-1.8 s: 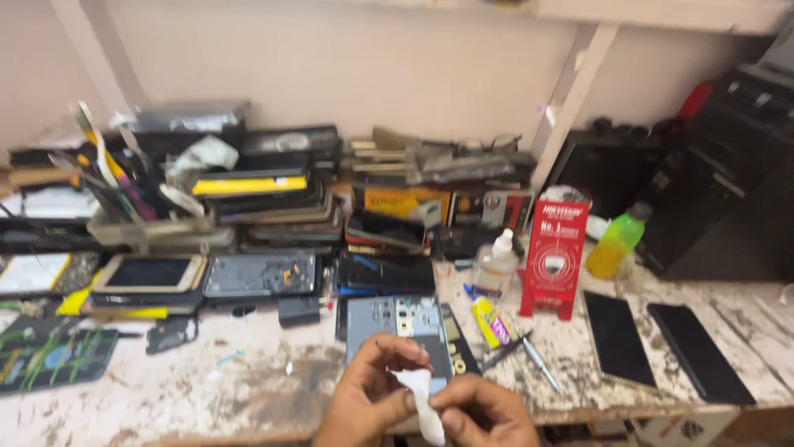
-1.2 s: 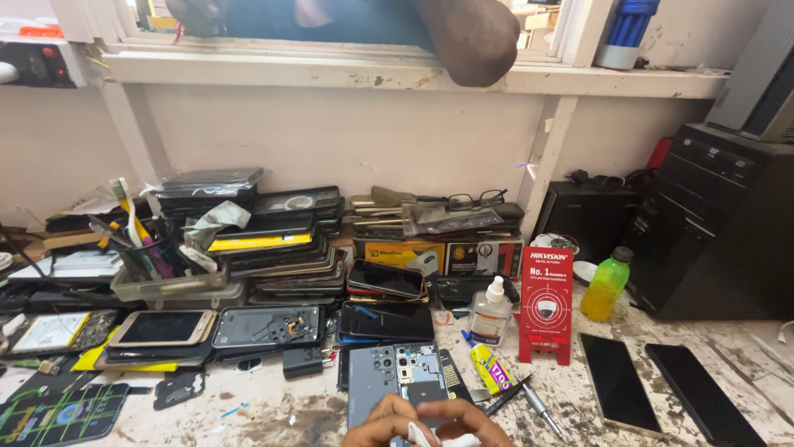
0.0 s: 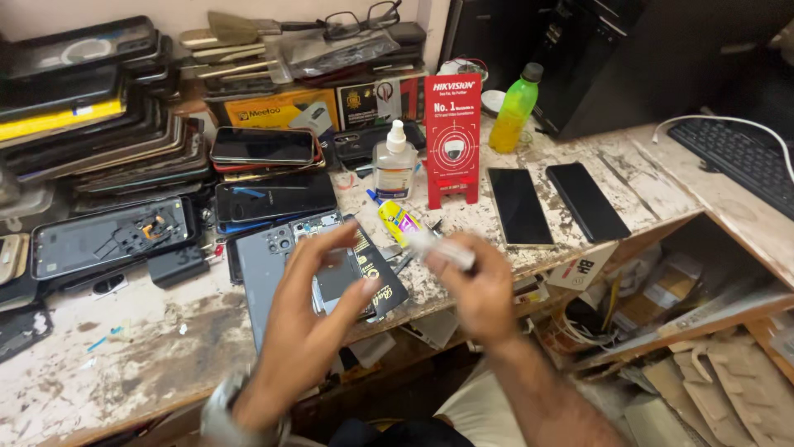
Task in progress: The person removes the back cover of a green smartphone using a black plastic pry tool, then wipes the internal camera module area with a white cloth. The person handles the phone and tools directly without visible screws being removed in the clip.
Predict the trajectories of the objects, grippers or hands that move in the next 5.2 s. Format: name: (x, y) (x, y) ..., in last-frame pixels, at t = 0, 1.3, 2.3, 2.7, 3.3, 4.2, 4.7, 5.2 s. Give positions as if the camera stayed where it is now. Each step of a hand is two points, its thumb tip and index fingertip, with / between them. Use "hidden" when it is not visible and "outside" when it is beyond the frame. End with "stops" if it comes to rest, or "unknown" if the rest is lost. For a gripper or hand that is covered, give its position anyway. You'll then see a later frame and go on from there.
small white cloth: (439, 248) (423, 122) (412, 129) (434, 120) (417, 254) (358, 250) (352, 242) (336, 234)
left hand: (371, 285)/(355, 232) (384, 150)/(380, 117) (390, 149)/(385, 122) (374, 170)/(364, 126) (298, 342)/(289, 315) (189, 193)/(177, 175) (249, 211)/(245, 197) (297, 244)/(309, 223)
right hand: (428, 254)/(430, 255) (424, 127)/(423, 128) (412, 137)/(420, 133) (431, 124)/(436, 124) (412, 265)/(411, 256) (372, 256)/(357, 244) (360, 252)/(347, 235) (366, 244)/(363, 234)

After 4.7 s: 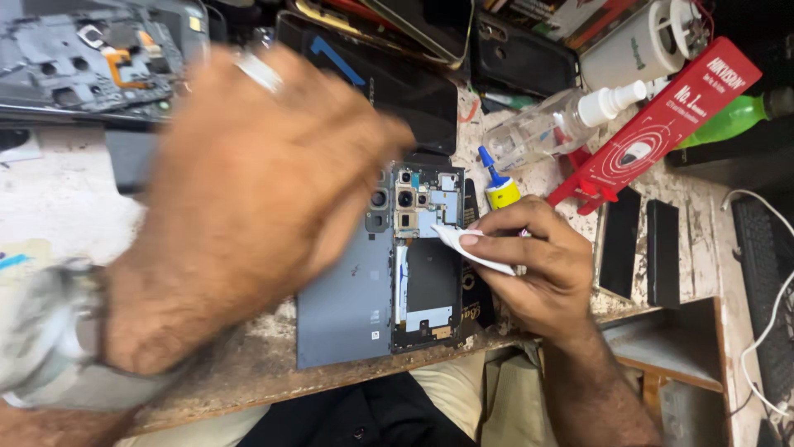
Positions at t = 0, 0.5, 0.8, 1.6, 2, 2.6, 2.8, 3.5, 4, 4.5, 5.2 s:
small white cloth: (469, 246) (483, 253) (474, 248) (498, 197) (522, 213) (482, 219) (453, 228) (460, 180) (437, 224) (428, 227) (428, 231)
metal tweezers: hidden hidden hidden hidden hidden (515, 276) (496, 297) (541, 244) (516, 248) (508, 251) (507, 252)
left hand: (385, 169)/(387, 135) (450, 272)/(474, 238) (455, 280)/(466, 242) (435, 219)/(426, 124) (387, 121)/(383, 67) (438, 216)/(430, 166) (456, 266)/(462, 215) (456, 212)/(434, 134) (343, 76)/(347, 72) (331, 103)/(355, 60) (354, 91)/(361, 62)
right hand: (469, 259)/(473, 239) (494, 266)/(498, 251) (483, 259)/(487, 245) (514, 220)/(529, 213) (535, 235)/(535, 219) (543, 254)/(504, 216) (513, 267)/(476, 230) (475, 212)/(493, 191) (464, 241)/(470, 227) (457, 244)/(459, 230) (458, 249)/(460, 234)

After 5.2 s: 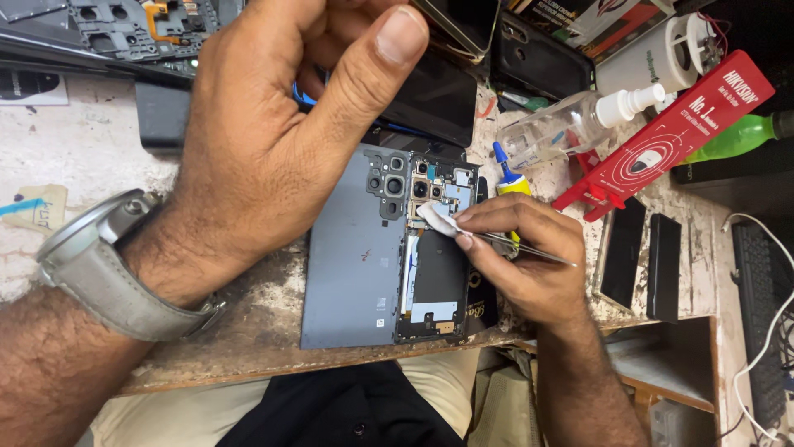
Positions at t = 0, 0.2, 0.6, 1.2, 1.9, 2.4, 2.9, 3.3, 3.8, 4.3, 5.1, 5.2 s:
small white cloth: (438, 220) (447, 217) (441, 218) (453, 216) (441, 223) (421, 214) (410, 212) (408, 209) (408, 211) (409, 206) (409, 209) (418, 209)
metal tweezers: (516, 246) (529, 244) (521, 245) (537, 242) (528, 247) (518, 220) (500, 219) (499, 233) (497, 231) (495, 229) (491, 240) (505, 236)
left hand: (394, 50)/(396, 31) (377, 57)/(393, 34) (367, 66)/(383, 41) (368, 69)/(375, 48) (398, 143)/(380, 90) (381, 194)/(352, 133) (383, 195)/(371, 127) (379, 188)/(371, 127) (383, 189)/(372, 125) (379, 185)/(368, 125) (379, 189)/(363, 128) (383, 191)/(366, 129)
right hand: (466, 240)/(470, 225) (470, 237)/(475, 222) (466, 238)/(471, 224) (478, 233)/(484, 221) (466, 239)/(472, 221) (453, 228)/(454, 208) (440, 225)/(438, 208) (440, 230)/(433, 210) (442, 230)/(435, 213) (446, 227)/(440, 211) (443, 235)/(438, 222) (450, 228)/(446, 214)

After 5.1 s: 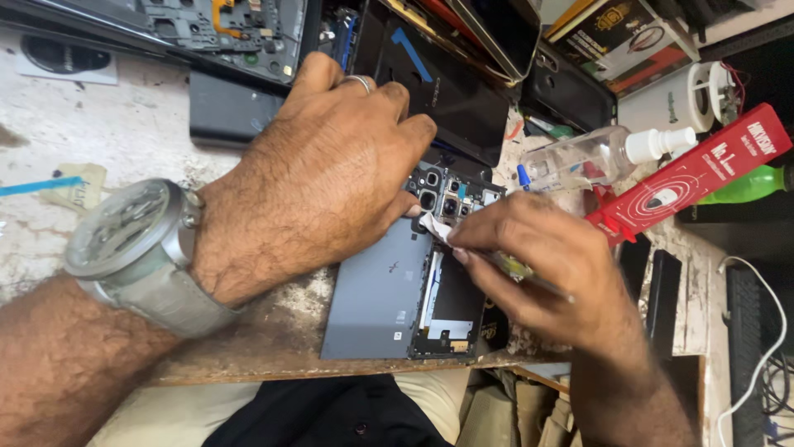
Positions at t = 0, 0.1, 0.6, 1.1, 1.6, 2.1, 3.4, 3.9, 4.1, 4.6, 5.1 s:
small white cloth: (435, 227) (446, 229) (444, 202) (441, 208) (441, 208) (439, 208) (444, 189) (443, 188) (447, 185) (463, 196) (438, 211)
metal tweezers: (515, 267) (532, 265) (520, 235) (523, 229) (528, 209) (525, 203) (527, 196) (521, 197) (527, 187) (552, 204) (515, 224)
right hand: (466, 256)/(464, 244) (475, 251)/(473, 237) (468, 231)/(466, 218) (470, 232)/(469, 219) (470, 224)/(472, 208) (466, 220)/(469, 207) (470, 207)/(475, 186) (470, 204)/(473, 184) (471, 201)/(474, 182) (488, 212)/(489, 195) (462, 230)/(463, 217)

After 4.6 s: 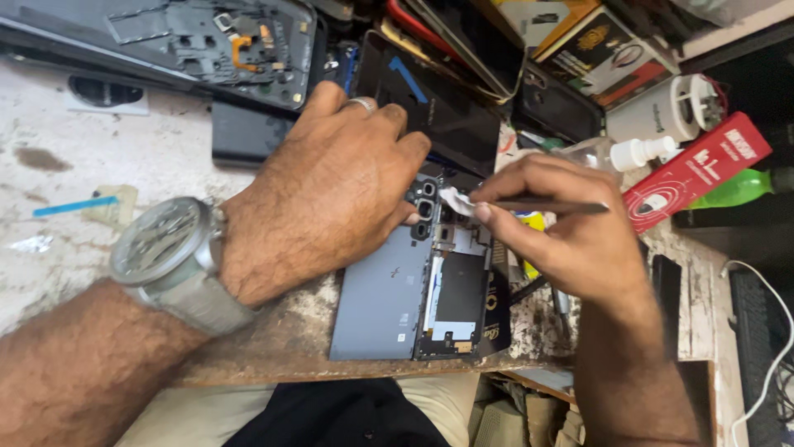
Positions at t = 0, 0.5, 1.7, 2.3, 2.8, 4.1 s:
small white cloth: (457, 201) (433, 216) (438, 214) (440, 211) (451, 232) (455, 187)
metal tweezers: (540, 206) (506, 226) (514, 216) (518, 209) (530, 252) (536, 229)
right hand: (480, 216)/(480, 199) (456, 233)/(457, 221) (467, 232)/(462, 218) (468, 226)/(461, 211) (479, 255)/(477, 240) (484, 212)/(487, 197)

